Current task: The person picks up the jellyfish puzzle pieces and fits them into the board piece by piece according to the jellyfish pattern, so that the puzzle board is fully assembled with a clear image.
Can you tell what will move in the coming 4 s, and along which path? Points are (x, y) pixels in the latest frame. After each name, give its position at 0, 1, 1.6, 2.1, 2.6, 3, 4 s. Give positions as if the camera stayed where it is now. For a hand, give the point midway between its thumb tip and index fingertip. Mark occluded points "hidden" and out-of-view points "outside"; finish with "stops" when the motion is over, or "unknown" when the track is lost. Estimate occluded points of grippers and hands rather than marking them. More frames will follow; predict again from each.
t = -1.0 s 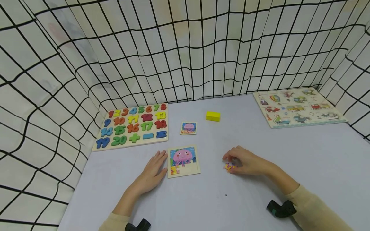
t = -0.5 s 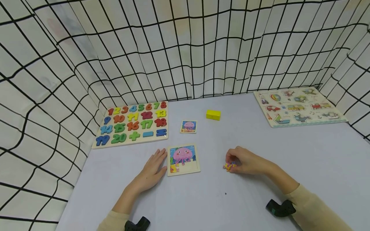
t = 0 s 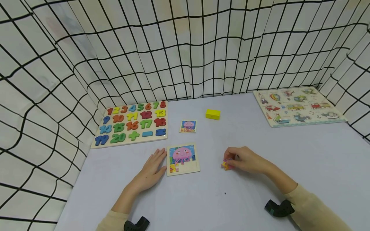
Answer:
pink and yellow jigsaw piece: (227, 166) (203, 158) (190, 162) (182, 166) stops
right hand: (218, 162) (200, 158) (186, 160) (178, 162) stops

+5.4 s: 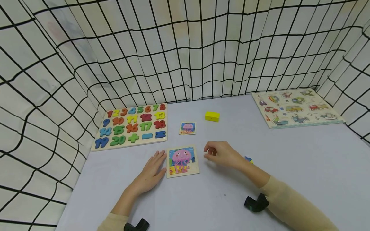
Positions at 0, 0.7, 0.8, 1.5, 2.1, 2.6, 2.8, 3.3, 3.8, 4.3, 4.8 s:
blue, pink and yellow jigsaw piece: (249, 160) (249, 160) (249, 160) (249, 162) (249, 162) (251, 158) (251, 157) (244, 158) (237, 158) (218, 162) (204, 163)
right hand: (198, 154) (222, 155) (227, 158) (237, 163) (239, 163) (238, 160) (237, 160) (231, 159) (224, 158) (208, 161) (195, 160)

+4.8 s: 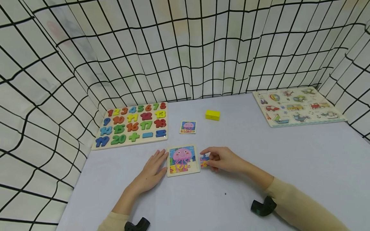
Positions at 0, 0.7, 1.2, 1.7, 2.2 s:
blue, pink and yellow jigsaw piece: (205, 162) (193, 165) (191, 166) (191, 166) hidden
right hand: (196, 159) (186, 160) stops

